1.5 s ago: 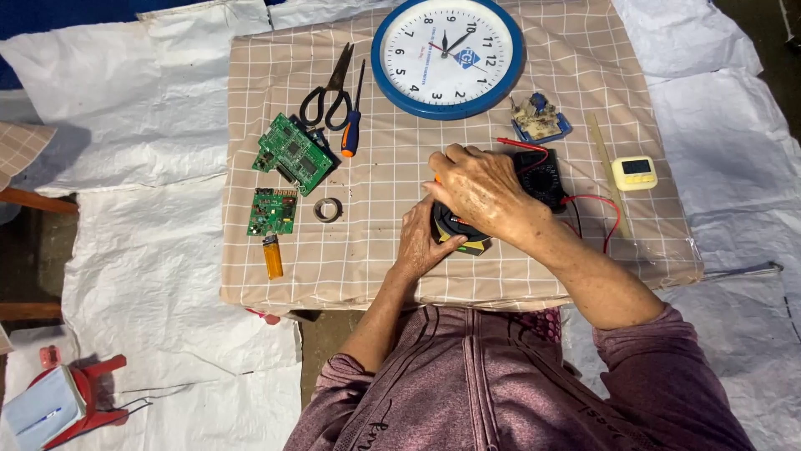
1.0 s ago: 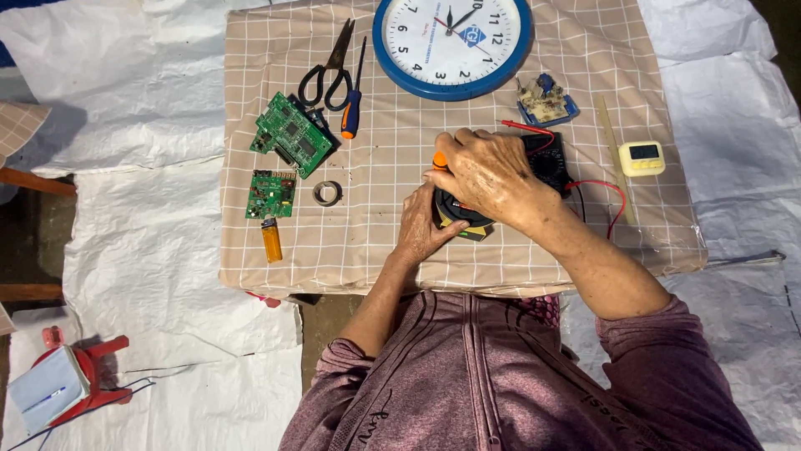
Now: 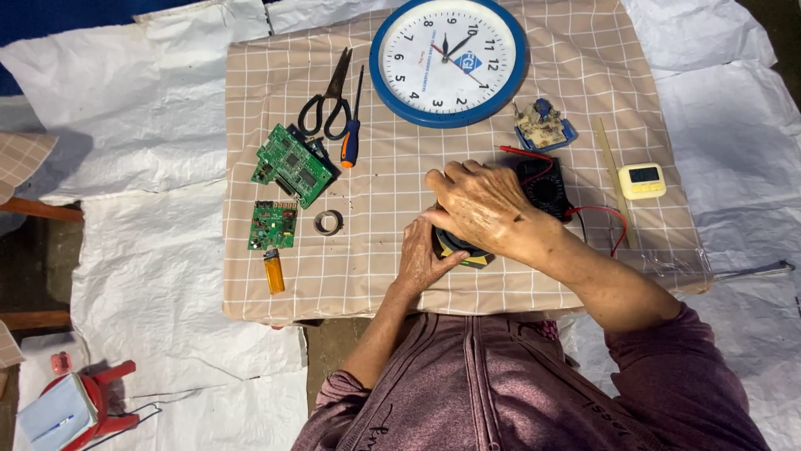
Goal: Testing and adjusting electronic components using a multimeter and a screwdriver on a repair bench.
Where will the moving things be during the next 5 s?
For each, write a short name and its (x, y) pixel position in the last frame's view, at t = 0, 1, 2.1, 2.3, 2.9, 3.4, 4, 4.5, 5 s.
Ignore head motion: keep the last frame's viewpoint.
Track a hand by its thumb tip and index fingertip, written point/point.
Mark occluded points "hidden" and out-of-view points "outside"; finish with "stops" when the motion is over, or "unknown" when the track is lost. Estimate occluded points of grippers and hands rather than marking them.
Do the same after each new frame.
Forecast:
left hand: (471, 257)/(443, 210) (469, 259)/(439, 209) (466, 258)/(438, 210) (467, 260)/(437, 209) (430, 219)/(442, 203) (450, 218)/(443, 193) (443, 218)/(444, 195) (424, 215)/(438, 203) (420, 214)/(438, 205)
right hand: (432, 211)/(442, 186) (443, 213)/(444, 200) (427, 206)/(437, 190) (439, 202)/(439, 190) (444, 211)/(430, 210) (435, 199)/(447, 188) (439, 211)/(434, 180) (442, 202)/(438, 177) (444, 197)/(439, 175)

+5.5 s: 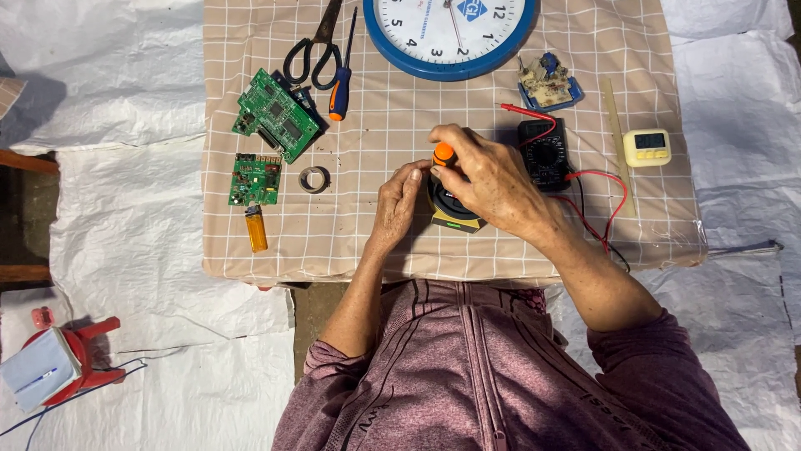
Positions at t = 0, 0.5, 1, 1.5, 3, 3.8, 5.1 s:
left hand: (415, 173)/(434, 163) (415, 174)/(435, 166) (446, 200)/(436, 164) (462, 217)/(438, 163) (457, 218)/(434, 167) (448, 177)/(438, 156) (451, 175)/(449, 156)
right hand: (439, 168)/(429, 137) (443, 165)/(429, 150) (444, 172)/(433, 157) (447, 174)/(439, 162) (444, 173)/(436, 162) (444, 170)/(437, 153) (442, 167)/(443, 142)

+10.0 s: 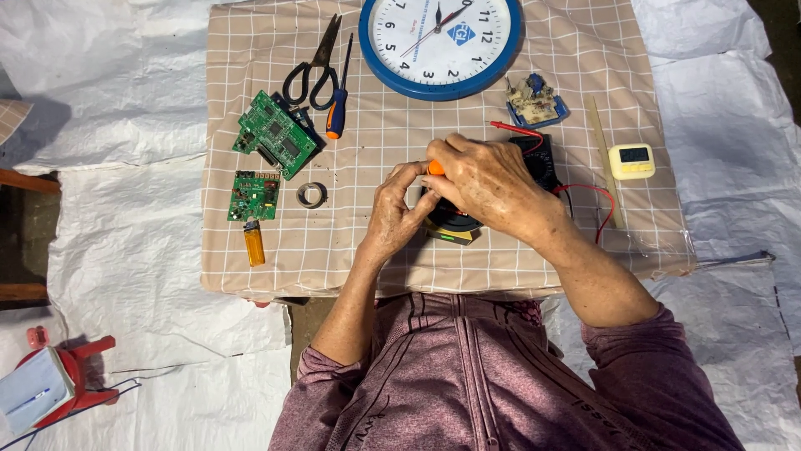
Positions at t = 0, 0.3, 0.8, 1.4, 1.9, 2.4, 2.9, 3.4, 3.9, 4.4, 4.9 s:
left hand: (439, 190)/(438, 172) (439, 189)/(439, 172) (438, 189)/(439, 169) (439, 186)/(441, 165) (443, 193)/(440, 171) (443, 192)/(443, 174) (443, 189)/(445, 177) (442, 185)/(437, 167) (440, 179)/(436, 165) (449, 178)/(442, 159) (439, 172)/(439, 160)
right hand: (431, 179)/(436, 159) (439, 177)/(438, 165) (436, 174)/(442, 159) (437, 170)/(441, 156) (435, 177)/(439, 163) (440, 178)/(446, 161) (442, 183)/(431, 168) (438, 177)/(439, 158) (440, 173)/(426, 161) (437, 167)/(434, 148) (435, 169)/(418, 150)

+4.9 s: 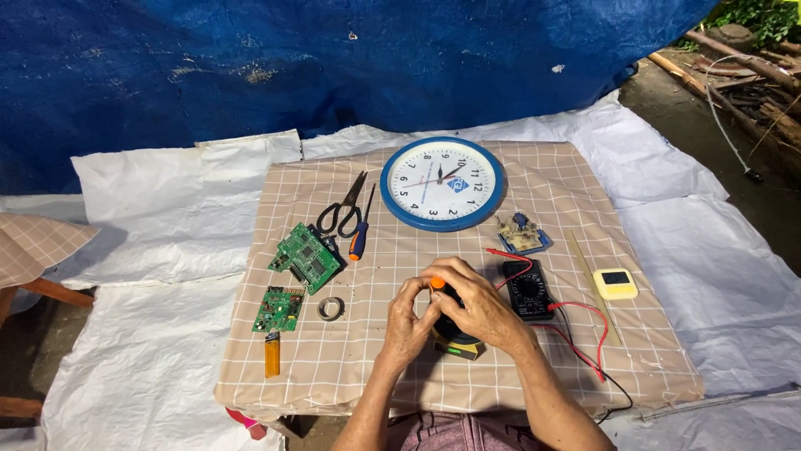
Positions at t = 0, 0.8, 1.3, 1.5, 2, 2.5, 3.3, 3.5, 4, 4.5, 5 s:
right hand: (434, 293)/(419, 276) (436, 283)/(425, 269) (434, 287)/(432, 268) (441, 283)/(433, 266) (434, 287)/(437, 267) (442, 287)/(432, 269) (440, 294)/(435, 269) (435, 298)/(439, 267) (438, 299)/(432, 278) (432, 298)/(435, 270) (434, 297)/(436, 269)

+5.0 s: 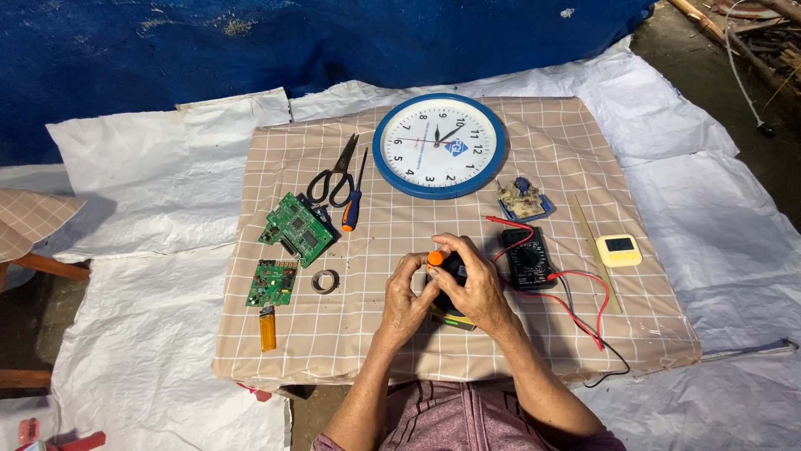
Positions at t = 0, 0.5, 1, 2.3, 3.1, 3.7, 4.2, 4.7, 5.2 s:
orange-capped screwdriver: (436, 262) (437, 261) (434, 259) (429, 260) (433, 259) (434, 260) (446, 246) (442, 253) (437, 261)
left hand: (440, 277)/(437, 262) (439, 275)/(441, 261) (436, 275)/(436, 263) (435, 276)/(435, 252) (431, 281)/(436, 257) (421, 287)/(435, 267) (414, 287)/(428, 264) (441, 312)/(425, 273) (457, 322)/(432, 273)
right hand: (432, 266)/(434, 237) (436, 266)/(429, 242) (438, 262)/(427, 239) (454, 252)/(448, 232) (435, 257)/(421, 241) (428, 263)/(431, 251) (441, 241)/(445, 230) (434, 250)/(437, 240) (431, 261)/(435, 252)

